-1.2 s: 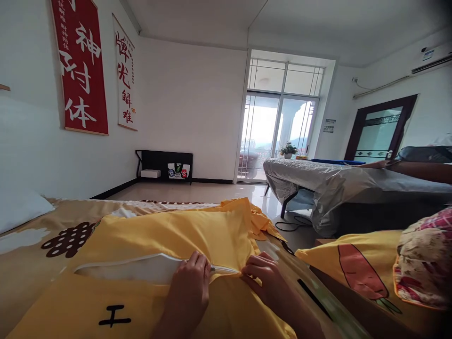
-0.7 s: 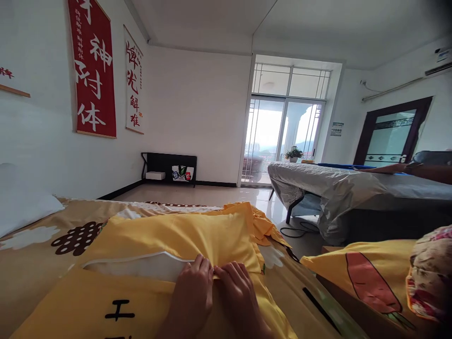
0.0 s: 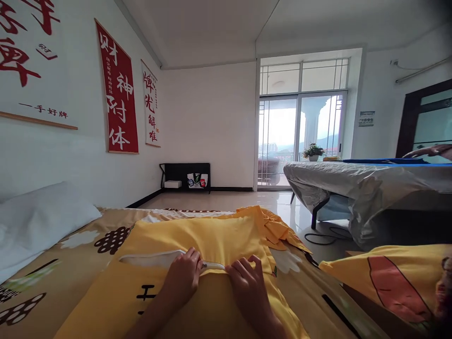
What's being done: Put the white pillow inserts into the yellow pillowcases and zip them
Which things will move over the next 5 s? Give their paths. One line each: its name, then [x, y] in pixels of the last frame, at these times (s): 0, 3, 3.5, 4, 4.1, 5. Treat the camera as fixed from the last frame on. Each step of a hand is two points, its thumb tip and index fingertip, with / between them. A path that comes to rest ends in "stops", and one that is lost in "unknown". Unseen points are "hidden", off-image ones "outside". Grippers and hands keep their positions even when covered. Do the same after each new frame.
yellow rabbit-print pillow: [187, 278] [188, 289] [189, 289] [184, 284] [180, 284] [192, 272]
left hand: [199, 259]/[202, 268] [35, 335]/[48, 337] [37, 319]/[44, 326] [75, 313]/[90, 291] [93, 299]/[99, 293] [105, 255]/[107, 260]

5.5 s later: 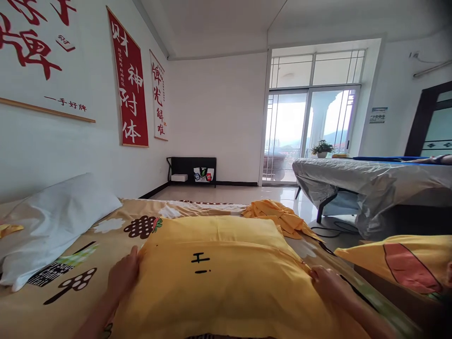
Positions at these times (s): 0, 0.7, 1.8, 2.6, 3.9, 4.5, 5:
yellow rabbit-print pillow: [220, 273] [225, 270] [223, 263] stops
left hand: [138, 259]/[139, 257] [213, 231]/[212, 228] [164, 248]/[161, 255] [165, 248]/[158, 256] [185, 238]/[177, 247] [196, 241]/[190, 247] [186, 222]/[186, 214]
right hand: [312, 272]/[314, 280] [232, 236]/[232, 229] [272, 249]/[273, 252] [264, 251]/[272, 259] [255, 241]/[262, 249] [252, 243]/[255, 245] [249, 223]/[247, 217]

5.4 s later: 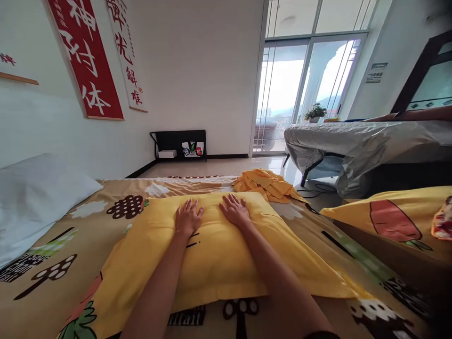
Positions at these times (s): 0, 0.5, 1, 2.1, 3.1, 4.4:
left hand: [200, 210]/[197, 203] [158, 220]/[157, 211] [105, 290]/[103, 288] [176, 243]/[182, 225] unknown
right hand: [223, 207]/[226, 199] [258, 208]/[258, 203] [309, 261]/[308, 259] [254, 242]/[251, 219] unknown

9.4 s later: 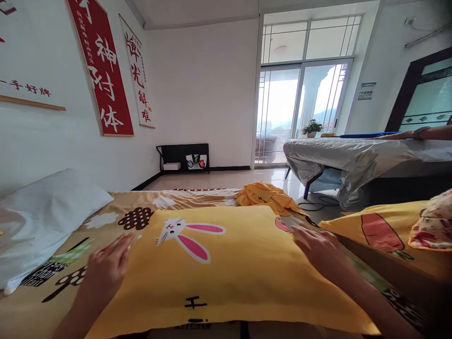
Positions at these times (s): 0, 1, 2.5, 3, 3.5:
left hand: [127, 247]/[136, 233] [127, 320]/[128, 295] [182, 223]/[182, 222] unknown
right hand: [297, 238]/[288, 228] [280, 283]/[285, 258] [237, 218]/[236, 217] [258, 218]/[262, 216] [229, 203]/[230, 203]

